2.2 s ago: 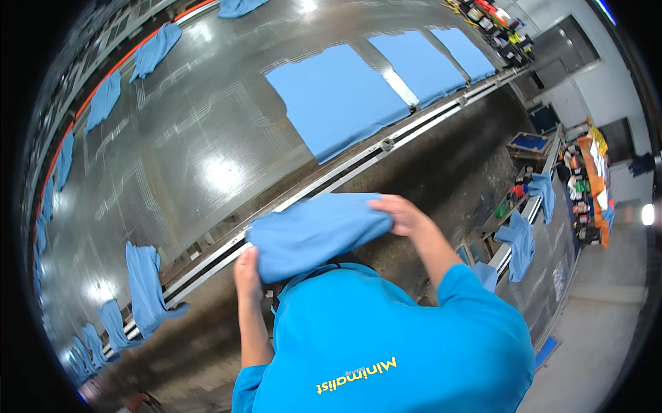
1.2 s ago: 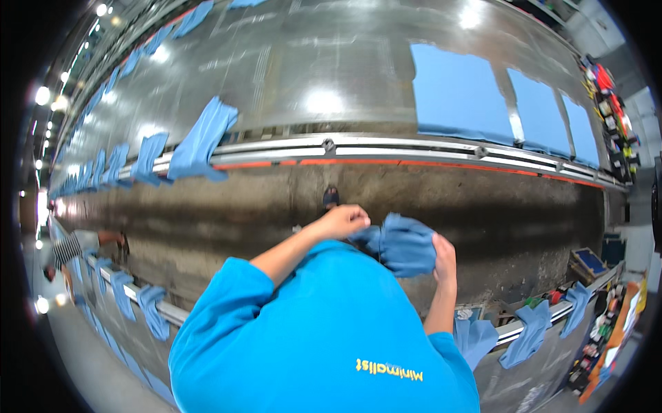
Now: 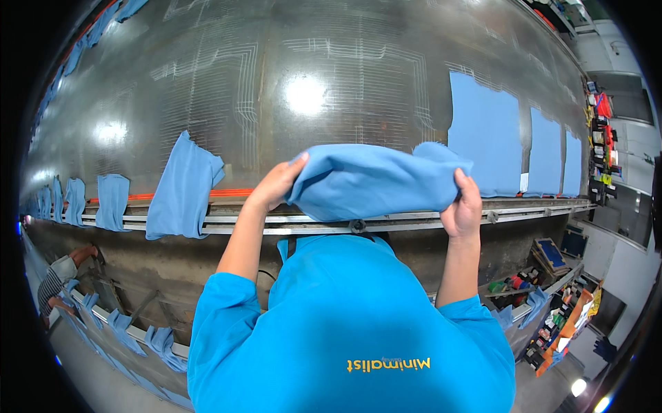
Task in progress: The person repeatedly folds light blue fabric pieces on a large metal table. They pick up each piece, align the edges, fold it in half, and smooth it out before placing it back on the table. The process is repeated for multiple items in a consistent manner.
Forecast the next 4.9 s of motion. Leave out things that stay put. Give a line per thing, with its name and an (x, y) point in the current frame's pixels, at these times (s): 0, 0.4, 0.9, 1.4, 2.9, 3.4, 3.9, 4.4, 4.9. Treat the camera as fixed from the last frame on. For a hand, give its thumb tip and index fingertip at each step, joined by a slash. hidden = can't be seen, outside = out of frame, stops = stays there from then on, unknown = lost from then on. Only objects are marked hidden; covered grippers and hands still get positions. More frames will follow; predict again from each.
light blue fabric piece: (378, 181) (363, 160) (364, 112) (357, 106) (351, 113) (353, 114) (354, 107) stops
left hand: (307, 155)/(315, 171) (292, 166)/(286, 141) (274, 87)/(277, 75) (288, 72)/(286, 70) (292, 90)/(290, 87) (290, 91)/(287, 88) (294, 78)/(288, 70) (314, 59)/(314, 53) (323, 56)/(321, 55)
right hand: (462, 169)/(446, 159) (440, 159)/(429, 157) (444, 95)/(435, 95) (427, 90)/(421, 91) (426, 102)/(420, 104) (425, 102)/(420, 103) (437, 111)/(434, 110) (446, 124)/(444, 124) (445, 120)/(443, 121)

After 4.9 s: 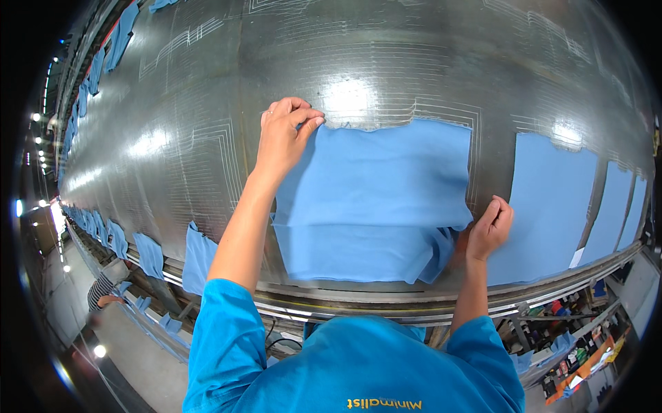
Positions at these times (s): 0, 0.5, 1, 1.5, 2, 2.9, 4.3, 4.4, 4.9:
left hand: (320, 120)/(318, 116) (332, 136)/(324, 118) (355, 131)/(354, 117) (361, 125)/(361, 116) (364, 122)/(360, 116) (387, 202)/(383, 183) (460, 174)/(463, 134) (458, 174)/(459, 131) unknown
right hand: (496, 202)/(494, 198) (497, 194)/(495, 192) (501, 189)/(500, 189) (456, 164)/(465, 164) (473, 148)/(470, 144) (468, 149)/(467, 147) (486, 178)/(483, 174) (489, 186)/(485, 182) (481, 221)/(477, 216)

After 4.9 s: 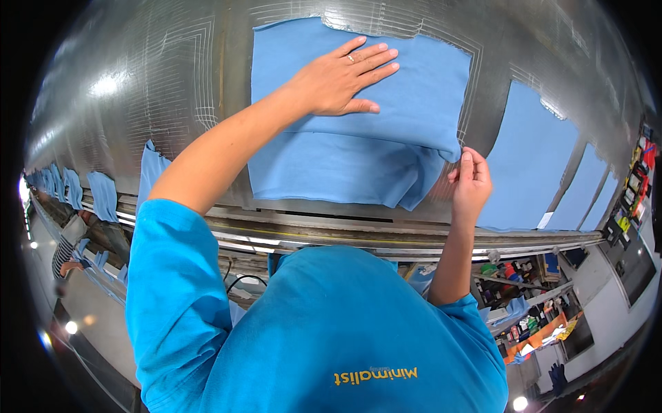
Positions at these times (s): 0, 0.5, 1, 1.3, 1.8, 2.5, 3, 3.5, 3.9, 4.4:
light blue fabric piece: (354, 116) (356, 113) (355, 114) (356, 114) (353, 115) (358, 127) (359, 155) (358, 139) (366, 141) (363, 133)
right hand: (467, 154)/(463, 149) (461, 162)/(458, 157) (461, 172)/(458, 166) (461, 176)/(458, 170) (422, 188)/(421, 188) (452, 194)/(453, 185) (448, 215)/(449, 206) (426, 213)/(429, 201) (421, 223)/(423, 211) (423, 213)/(425, 202)

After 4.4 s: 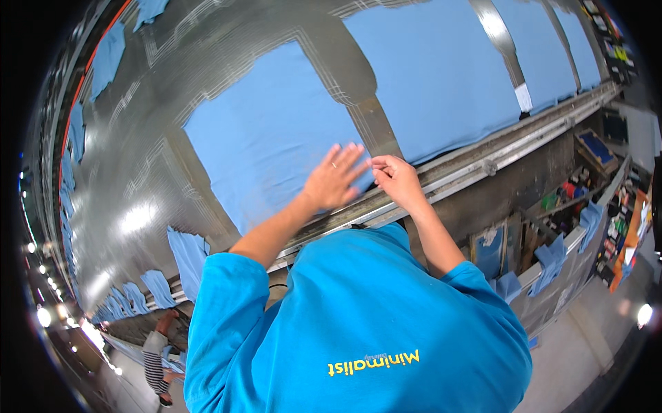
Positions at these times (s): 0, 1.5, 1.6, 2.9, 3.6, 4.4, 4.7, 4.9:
light blue fabric piece: (188, 260) (188, 260) (188, 260) (188, 260) (188, 260) (200, 253) (199, 260) (198, 274)
left hand: (359, 190)/(367, 161) (222, 185)/(222, 189) (222, 185)/(222, 189) (241, 236)/(240, 233) (235, 257)/(237, 250) (188, 275)/(181, 272) (195, 281)/(196, 282) (195, 295)/(195, 287)
right hand: (374, 172)/(372, 162) (296, 244)/(275, 233) (297, 248)/(275, 238) (277, 228)/(265, 207) (273, 230)/(277, 221) (217, 255)/(224, 255) (208, 275)/(213, 269) (212, 283)/(210, 270)

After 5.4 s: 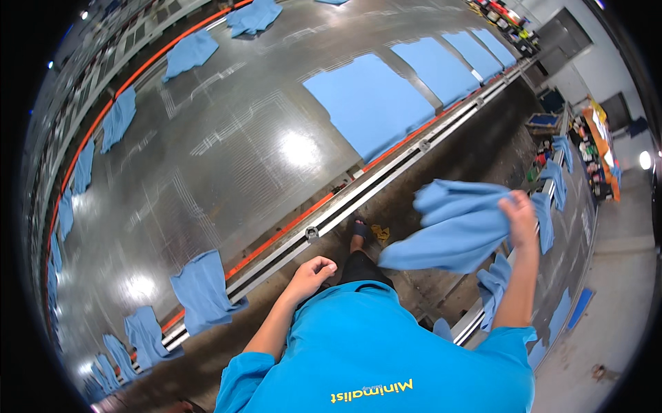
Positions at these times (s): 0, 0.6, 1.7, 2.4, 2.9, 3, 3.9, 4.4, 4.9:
light blue fabric piece: (455, 227) (446, 236) (329, 221) (285, 208) (295, 197) (299, 195) (272, 177) (247, 143) (252, 150)
left hand: (334, 266)/(334, 265) (345, 242)/(348, 245) (278, 246)/(284, 252) (292, 211)/(293, 200) (229, 224)/(256, 221) (250, 231)/(270, 233) (226, 220)/(230, 215) (197, 168)/(202, 170) (200, 177)/(206, 181)
right hand: (501, 202)/(502, 199) (464, 207)/(470, 203) (371, 179)/(363, 163) (277, 193)/(259, 180) (332, 151)/(329, 158) (331, 151)/(327, 158) (325, 135)/(324, 140) (291, 104)/(292, 109) (295, 114)/(297, 118)

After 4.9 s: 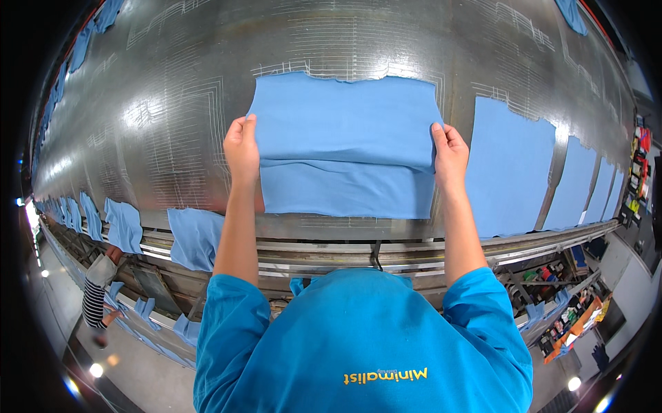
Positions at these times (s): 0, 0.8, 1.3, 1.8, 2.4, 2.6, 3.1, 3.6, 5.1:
light blue fabric piece: (346, 145) (348, 148) (348, 149) (345, 150) (337, 152) (338, 148) (335, 150) (345, 150) (362, 146)
left hand: (250, 115)/(256, 121) (255, 126)/(261, 133) (256, 129)/(261, 135) (261, 132)/(265, 139) (257, 99)/(251, 89) (261, 91)/(258, 83) (264, 86)/(261, 84) (329, 109)/(284, 87) (382, 84)/(378, 82)
right hand: (435, 124)/(430, 125) (430, 134)/(425, 136) (431, 133)/(425, 134) (434, 133)/(428, 136) (368, 113)/(371, 107) (317, 90)/(318, 80) (304, 79)/(310, 80) (384, 103)/(384, 107) (432, 97)/(434, 95)

